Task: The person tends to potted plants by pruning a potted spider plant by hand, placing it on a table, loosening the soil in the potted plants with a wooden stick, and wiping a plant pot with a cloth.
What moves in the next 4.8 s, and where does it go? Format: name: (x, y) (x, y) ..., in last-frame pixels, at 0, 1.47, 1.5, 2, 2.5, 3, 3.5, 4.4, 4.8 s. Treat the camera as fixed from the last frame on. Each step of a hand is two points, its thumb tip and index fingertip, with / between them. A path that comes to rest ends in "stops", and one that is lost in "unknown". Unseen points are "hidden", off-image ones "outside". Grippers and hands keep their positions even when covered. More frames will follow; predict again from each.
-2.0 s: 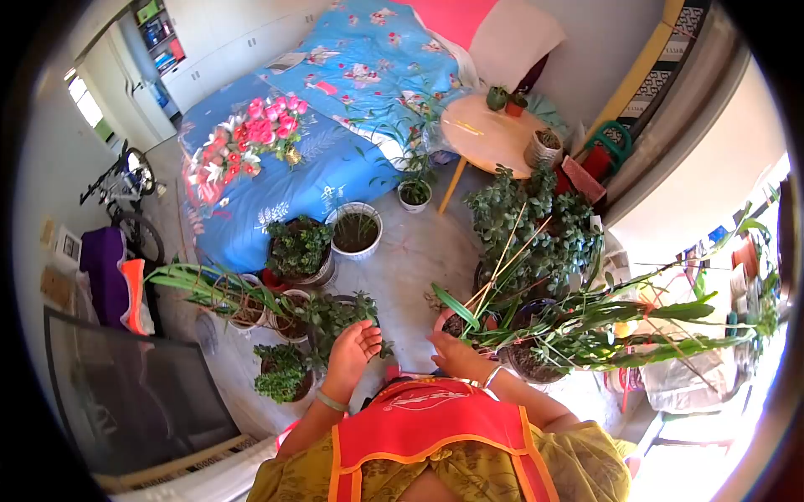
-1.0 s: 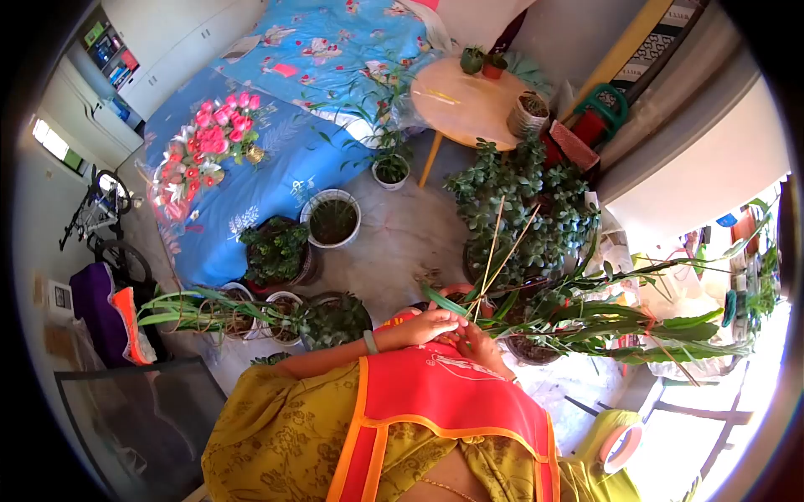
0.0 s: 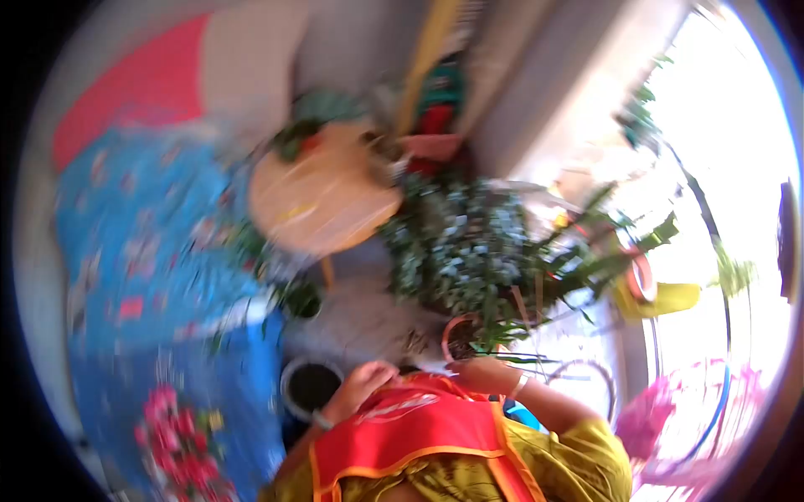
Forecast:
small yellow pot with cactus: (368, 140) (368, 140) (368, 140) (368, 140) (368, 140) (368, 140) (369, 140) (348, 105) (303, 114)
left hand: (389, 373)/(396, 376) (422, 314)/(429, 306) (421, 311)/(428, 304) (345, 235)/(358, 234) (302, 193)/(313, 194) (317, 174)/(324, 176) (361, 155)/(357, 142) (352, 116)/(337, 108) (285, 120)/(288, 122)
right hand: (455, 382)/(447, 372) (432, 323)/(430, 313) (432, 321)/(430, 312) (362, 250)/(362, 244) (340, 205)/(340, 201) (388, 115)/(387, 116) (382, 133)/(381, 141) (361, 99)/(357, 108) (320, 107)/(313, 112)

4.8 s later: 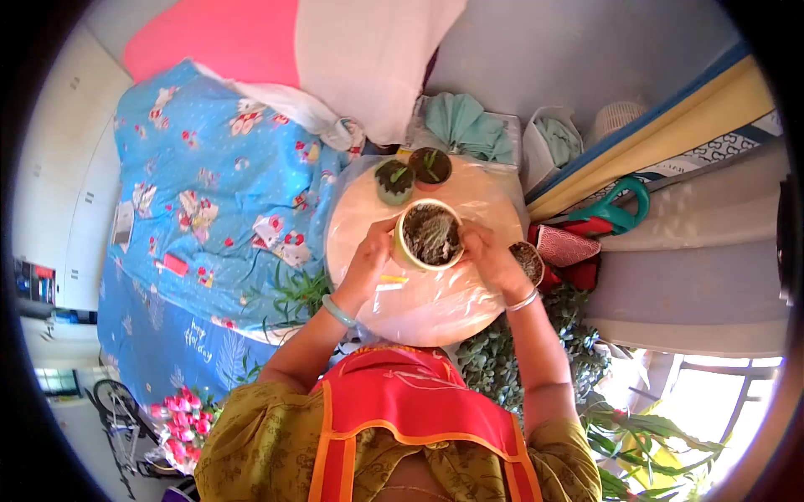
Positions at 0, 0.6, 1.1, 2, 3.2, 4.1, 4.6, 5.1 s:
small yellow pot with cactus: (430, 235) (320, 370) (308, 370) (316, 345) (334, 360) (387, 343) (426, 417) (462, 492)
white angular pot with cactus: (525, 265) (525, 265) (525, 265) (525, 265) (506, 274) (506, 283) stops
left hand: (394, 239)/(401, 216) (348, 387)/(348, 350) (344, 385)/(342, 358) (318, 320)/(348, 319) (324, 327)/(364, 330) (398, 328)/(423, 331) (443, 408)/(458, 421) (482, 480)/(482, 491)
right hand: (462, 230)/(448, 222) (344, 367)/(343, 353) (351, 386)/(342, 364) (468, 326)/(461, 319) (498, 290)/(493, 288) (439, 398)/(440, 391) (404, 476)/(402, 473) outside

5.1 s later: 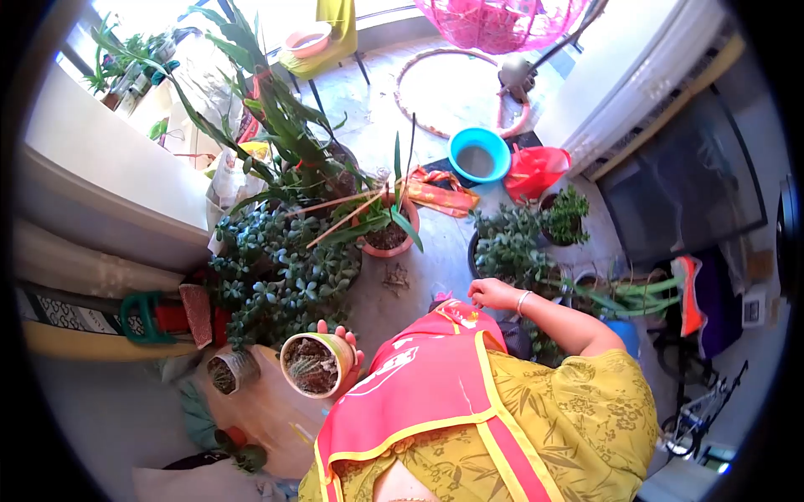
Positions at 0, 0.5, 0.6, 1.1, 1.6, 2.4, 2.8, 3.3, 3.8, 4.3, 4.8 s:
small yellow pot with cactus: (315, 364) (317, 278) (310, 258) (308, 142) (364, 24) outside (278, 8) (255, 16) (195, 42) (181, 43) (184, 45)
left hand: (294, 353)/(320, 322) (293, 269)/(318, 227) (289, 250)/(312, 208) (296, 138)/(296, 117) (358, 25)/(369, 17) (299, 1)/outside (275, 9)/(279, 5) (251, 18)/(255, 15) (192, 43)/(198, 38) (178, 45)/(182, 40) (179, 49)/(183, 44)
right hand: (474, 296)/(470, 296) (454, 178)/(450, 181) (453, 174)/(449, 177) (433, 109)/(429, 114) (419, 74)/(416, 78) outside/(328, 4) outside/(307, 1) (265, 11)/(264, 15) (213, 28)/(212, 31) (185, 21)/(183, 23) (185, 29)/(181, 30)

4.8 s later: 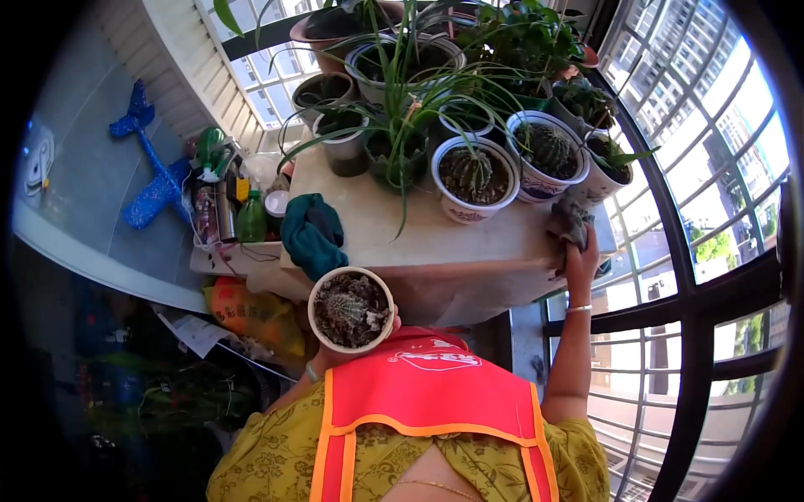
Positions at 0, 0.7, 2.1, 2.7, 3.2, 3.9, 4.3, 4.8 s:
small yellow pot with cactus: (352, 310) (334, 295) (543, 225) stops
gray camouflage cloth: (570, 225) (360, 236) stops
thin wooden stick: hidden (613, 103) (613, 103) (613, 103) (676, 88) (616, 206) (618, 206) (623, 207)
left hand: (332, 295)/(381, 295) (340, 273)/(376, 279) (542, 259)/(531, 210) (543, 258)/(536, 203) (541, 259)/(529, 204) (544, 259)/(529, 198) stops
right hand: (571, 239)/(578, 222) (392, 272)/(402, 232) (525, 253)/(552, 219) (599, 140)/(604, 130) (643, 99)/(634, 119) (578, 213)/(572, 224) (571, 206)/(567, 219) (576, 216)/(574, 223)

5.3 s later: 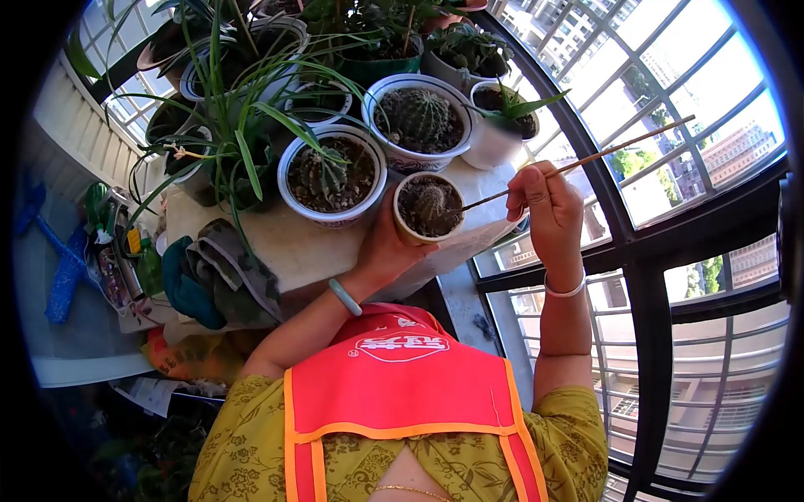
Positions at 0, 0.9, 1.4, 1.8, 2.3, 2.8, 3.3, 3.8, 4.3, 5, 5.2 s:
thin wooden stick: (575, 164) (542, 156) (584, 165) (555, 176) (547, 187) (534, 162) (518, 135) (531, 146) (542, 149) (526, 146) (563, 145)
left hand: (436, 246)/(409, 184) (437, 244)/(408, 184) (441, 244)/(412, 186) (443, 243)/(416, 183) (444, 242)/(419, 184) (441, 242)/(413, 180) (440, 245)/(413, 183) (443, 260)/(390, 202) (440, 243)/(399, 175) (449, 236)/(396, 183) (439, 242)/(399, 174)
right hand: (523, 170)/(511, 186) (471, 186)/(475, 193) (491, 181)/(495, 188) (471, 189)/(477, 192) (465, 197)/(470, 201) (461, 183)/(462, 191) (456, 171)/(454, 182) (465, 177)/(463, 183) (472, 174)/(465, 182) (465, 185)/(464, 187) (502, 166)/(490, 175)

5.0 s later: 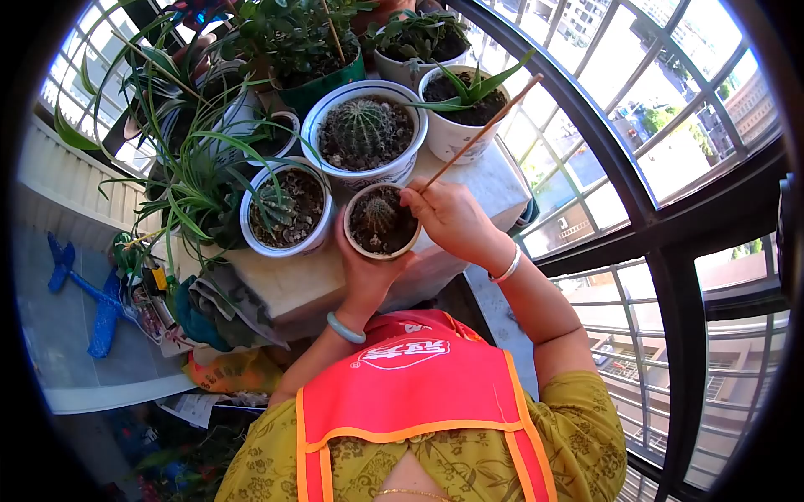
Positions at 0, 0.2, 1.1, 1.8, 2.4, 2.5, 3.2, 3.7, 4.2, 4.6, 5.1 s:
thin wooden stick: (476, 137) (515, 126) (473, 141) (508, 164) (476, 125) (486, 132) (479, 114) (495, 114) (530, 241) (519, 233) (522, 235)
left hand: (412, 251)/(344, 206) (401, 260)/(346, 197) (408, 252)/(337, 210) (406, 260)/(346, 201) (404, 261)/(346, 200) (407, 259)/(345, 199) (396, 264)/(352, 194) (391, 267)/(354, 191) stops
right hand: (404, 200)/(410, 200) (430, 174)/(426, 184) (398, 193)/(400, 195) (405, 209)/(409, 207) (403, 180)/(403, 183) (411, 188)/(414, 191) (400, 166)/(393, 177) (425, 156)/(420, 169) (468, 224)/(450, 225) (447, 215)/(436, 220) (441, 220)/(429, 222)

